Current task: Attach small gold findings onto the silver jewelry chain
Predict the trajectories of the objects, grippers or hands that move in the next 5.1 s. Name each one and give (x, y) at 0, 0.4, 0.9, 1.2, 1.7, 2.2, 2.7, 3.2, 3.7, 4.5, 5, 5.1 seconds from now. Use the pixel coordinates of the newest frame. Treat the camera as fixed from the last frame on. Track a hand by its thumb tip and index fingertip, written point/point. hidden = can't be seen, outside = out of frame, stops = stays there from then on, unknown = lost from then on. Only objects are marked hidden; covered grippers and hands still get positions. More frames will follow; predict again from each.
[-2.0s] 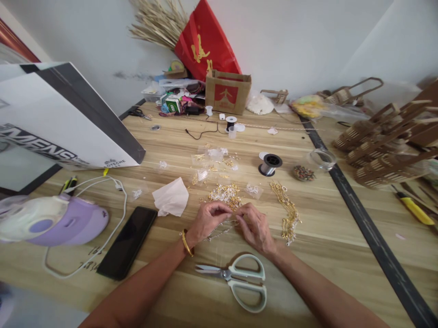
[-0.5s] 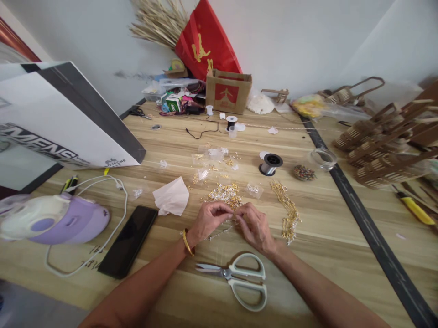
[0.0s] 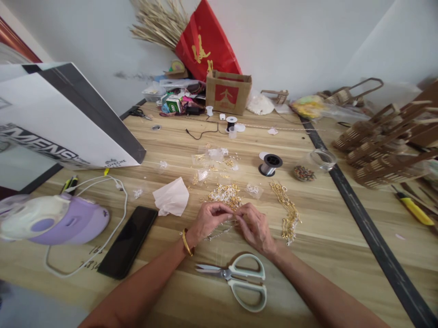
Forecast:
left hand: (236, 217)/(233, 215) (236, 218)/(234, 216) (235, 217)/(233, 215) (234, 218)/(233, 215) (234, 217)/(233, 215) (234, 217)/(233, 215) (234, 216)/(233, 215) (234, 217)/(233, 214) (235, 218)/(232, 216) (234, 215)/(232, 210) (231, 211)/(227, 205) (231, 211)/(227, 206)
right hand: (237, 218)/(234, 217) (237, 218)/(234, 217) (238, 218)/(234, 217) (238, 218)/(234, 218) (237, 218)/(234, 217) (238, 218)/(234, 218) (237, 218)/(233, 218) (236, 217)/(235, 217) (235, 219)/(233, 219) (235, 219)/(230, 215) (258, 203)/(253, 210) (261, 202)/(255, 203)

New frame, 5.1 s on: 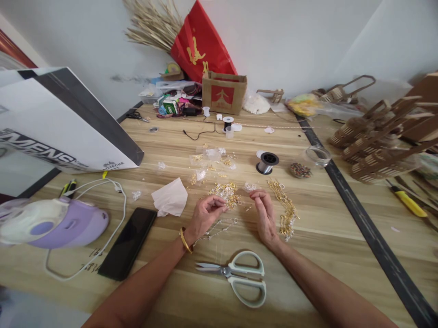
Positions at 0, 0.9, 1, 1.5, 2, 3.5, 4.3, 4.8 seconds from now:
silver jewelry chain: (221, 227) (218, 230) (217, 229) (218, 230) (216, 230) (212, 230) (210, 232) (220, 228)
small gold finding: hidden hidden hidden hidden hidden hidden (229, 189) (229, 203)
left hand: (229, 209)/(225, 205) (231, 212)/(228, 211) (231, 212)/(229, 212) (229, 213)/(229, 212) (226, 208)/(225, 207) (234, 190)/(233, 198) (229, 189)/(230, 192) (231, 204)/(229, 205)
right hand: (258, 200)/(252, 200) (231, 216)/(228, 215) (231, 216)/(228, 215) (232, 216)/(228, 216) (235, 213)/(231, 214) (239, 208)/(237, 210) stops

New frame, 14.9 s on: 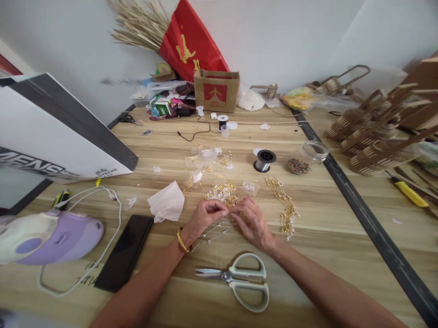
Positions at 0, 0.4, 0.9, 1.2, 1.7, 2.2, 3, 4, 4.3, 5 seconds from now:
right hand: (233, 215)/(230, 215) (234, 215)/(231, 215) (236, 215)/(234, 217) (235, 216)/(233, 217) (233, 217)/(229, 217) (235, 215)/(232, 214) (243, 209)/(238, 210) (232, 218)/(230, 217) (233, 216)/(230, 216) (237, 213)/(233, 214)

